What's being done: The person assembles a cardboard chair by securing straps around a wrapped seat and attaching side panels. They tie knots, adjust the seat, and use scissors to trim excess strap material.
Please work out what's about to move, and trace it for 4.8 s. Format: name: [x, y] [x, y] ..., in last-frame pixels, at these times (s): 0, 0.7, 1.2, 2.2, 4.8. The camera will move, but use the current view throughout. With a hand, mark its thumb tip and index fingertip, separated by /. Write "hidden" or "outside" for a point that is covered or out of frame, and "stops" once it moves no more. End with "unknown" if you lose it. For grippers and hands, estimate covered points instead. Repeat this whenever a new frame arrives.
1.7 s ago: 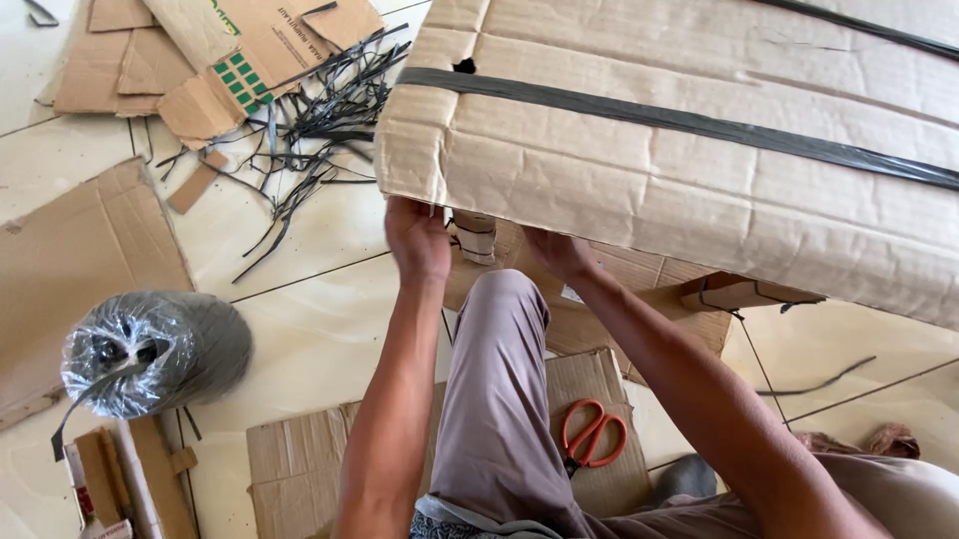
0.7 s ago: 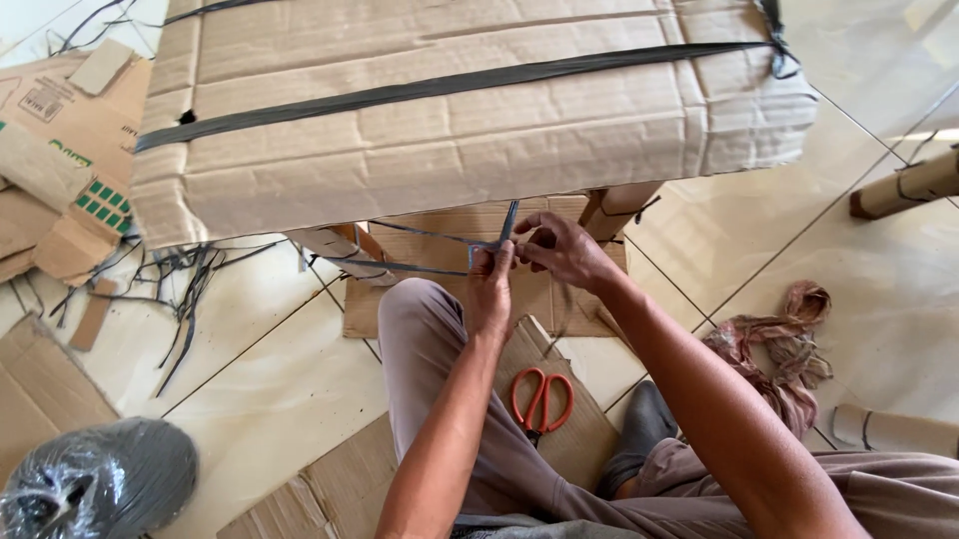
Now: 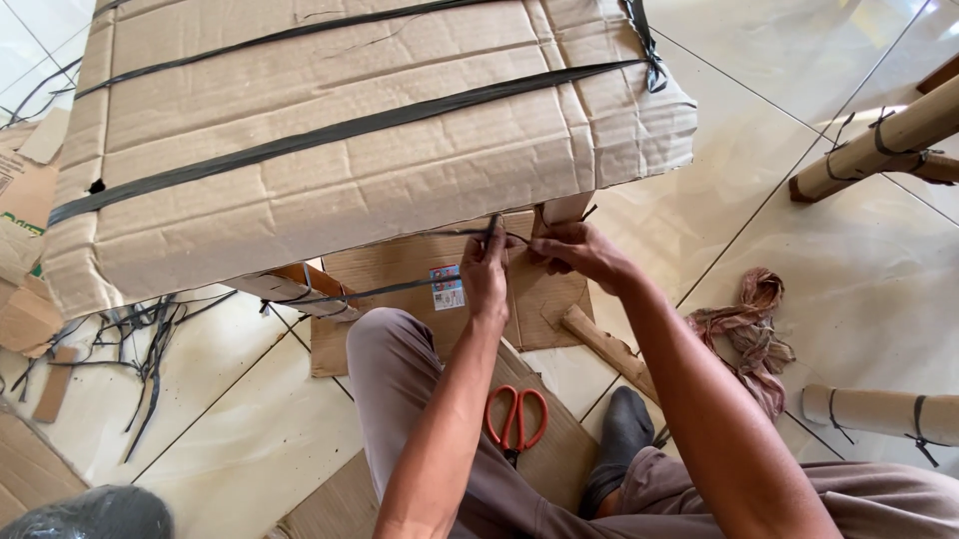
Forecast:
dark gray plastic strap: [493, 231] hidden hidden hidden outside
left hand: [498, 227]/[496, 235] [505, 218]/[493, 212] [511, 218]/[499, 212] [490, 212]/[489, 227] unknown
right hand: [534, 245]/[533, 245] [589, 188]/[589, 173] [600, 182]/[600, 161] [600, 186]/[611, 160] outside

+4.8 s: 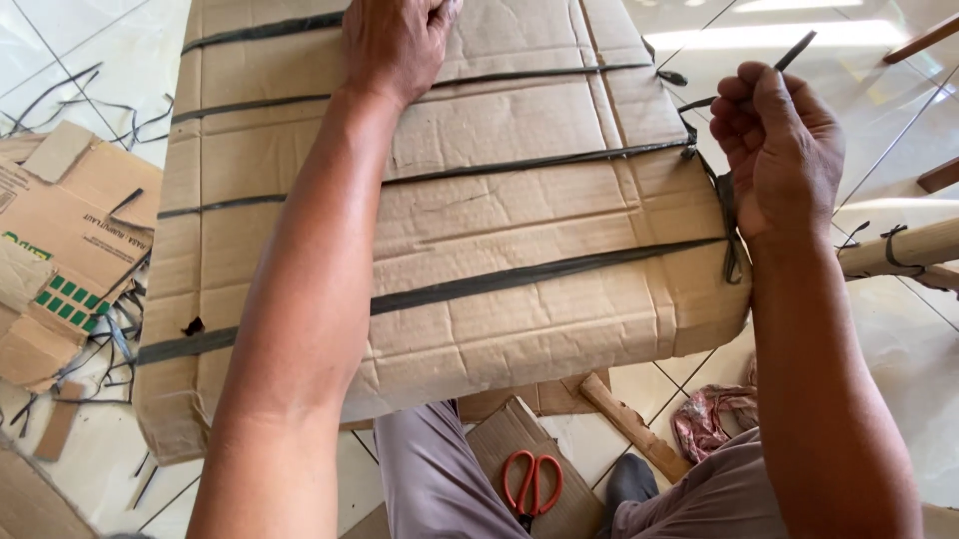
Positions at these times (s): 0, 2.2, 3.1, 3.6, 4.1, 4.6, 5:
dark gray plastic strap: [322, 21] [345, 2] outside [367, 4] [366, 8] [373, 0] outside
right hand: [769, 75]/[752, 70] outside outside outside outside outside outside

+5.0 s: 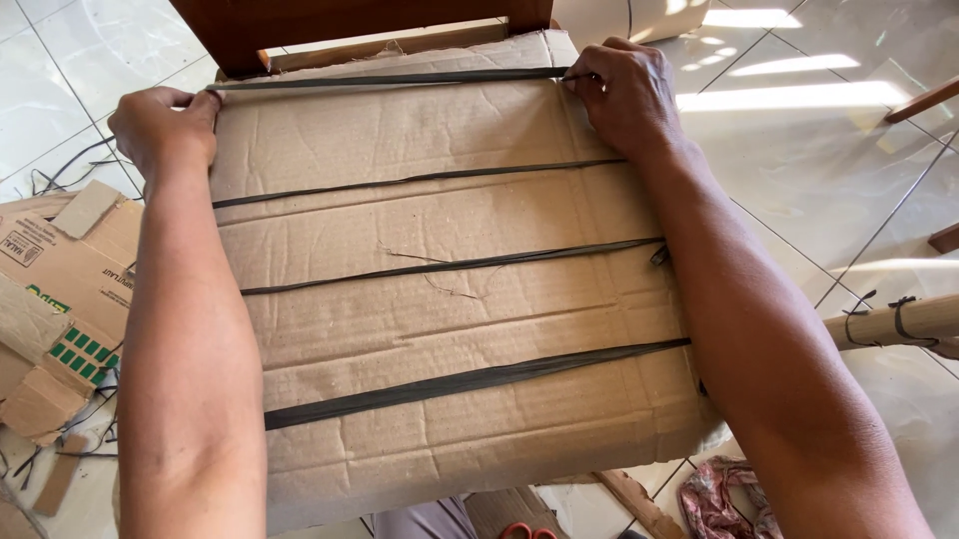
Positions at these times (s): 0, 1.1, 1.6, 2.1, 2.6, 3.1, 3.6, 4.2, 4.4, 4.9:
dark gray plastic strap: [393, 79] [390, 77] [387, 78] [388, 63] [395, 58] [405, 44] [416, 43] [408, 72] [404, 78] [409, 69]
left hand: [211, 97]/[196, 109] [578, 97]/[581, 71] [576, 43]/[574, 42] [582, 49]/[578, 48] [568, 50]/[576, 38] [581, 42]/[585, 28] [608, 42]/[601, 45] [605, 48]/[593, 54] [599, 57]/[582, 74] [615, 21]/[608, 46]
right hand: [576, 76]/[573, 75] [599, 59]/[601, 48] [602, 50]/[603, 43] [602, 49]/[603, 41] [595, 42]/[615, 36] [608, 54]/[603, 50] [602, 36]/[597, 54] [579, 39]/[585, 33] [581, 50]/[585, 52] [584, 56]/[589, 59]

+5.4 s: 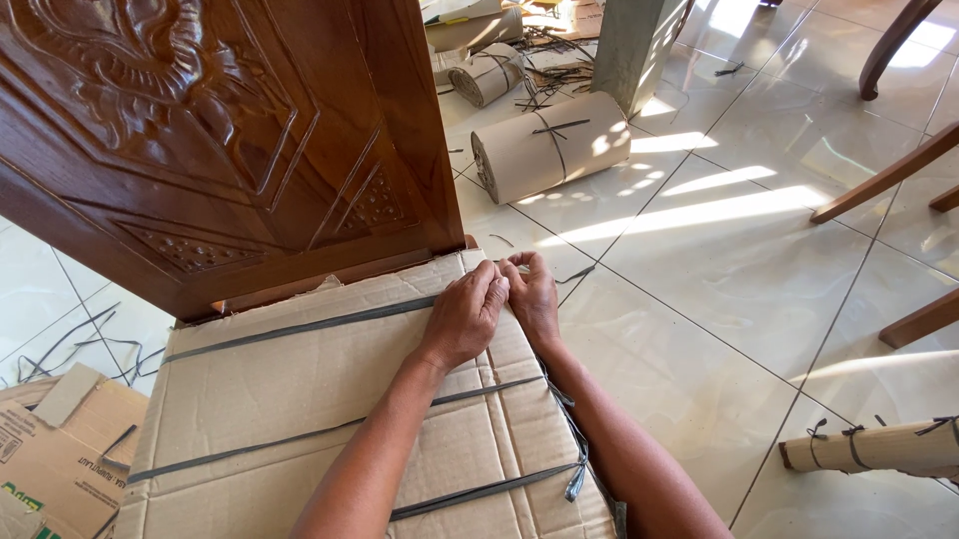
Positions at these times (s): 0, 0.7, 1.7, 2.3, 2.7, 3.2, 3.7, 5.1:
dark gray plastic strap: [336, 322] [336, 322] [329, 336] [326, 341] [328, 345] [330, 336] [330, 335] [338, 332]
left hand: [501, 281]/[498, 298] [494, 277]/[495, 293] [493, 290]/[489, 305] [492, 295]/[488, 309] [486, 293]/[483, 311] [496, 288]/[493, 300] [493, 303]/[483, 252] [496, 296]/[496, 295]
right hand: [501, 266]/[504, 263] [491, 259]/[510, 254] [507, 285]/[509, 275] [507, 286]/[505, 276] [505, 283]/[505, 275] [502, 293]/[501, 280] [503, 291]/[501, 278] [503, 302]/[505, 298]

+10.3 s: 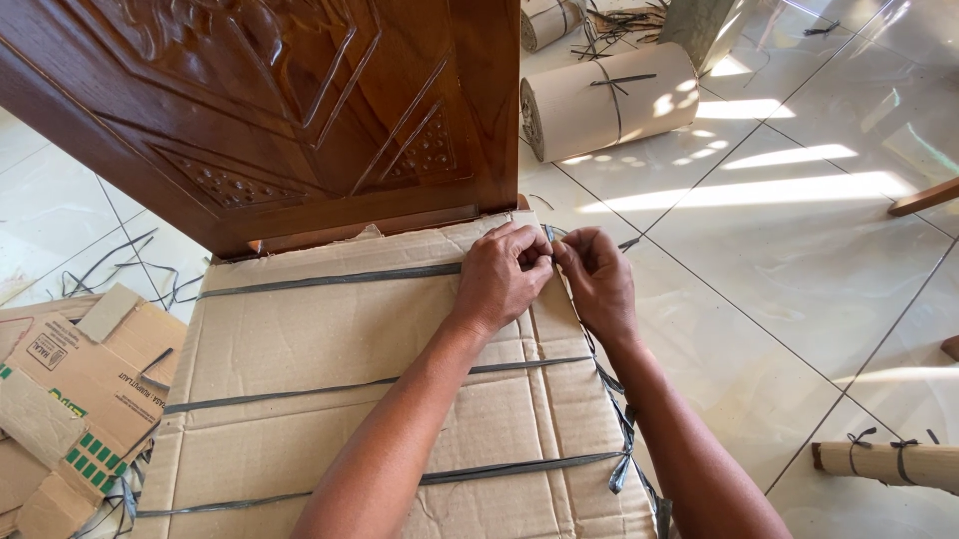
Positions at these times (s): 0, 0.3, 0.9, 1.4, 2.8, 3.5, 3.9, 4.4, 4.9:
right hand: [556, 247]/[564, 246] [556, 252]/[555, 253] [554, 259]/[556, 260] [561, 257]/[554, 264] [576, 261]/[569, 275] [575, 257]/[569, 273] [578, 253]/[570, 267] [577, 261]/[574, 261] [584, 247]/[581, 259]

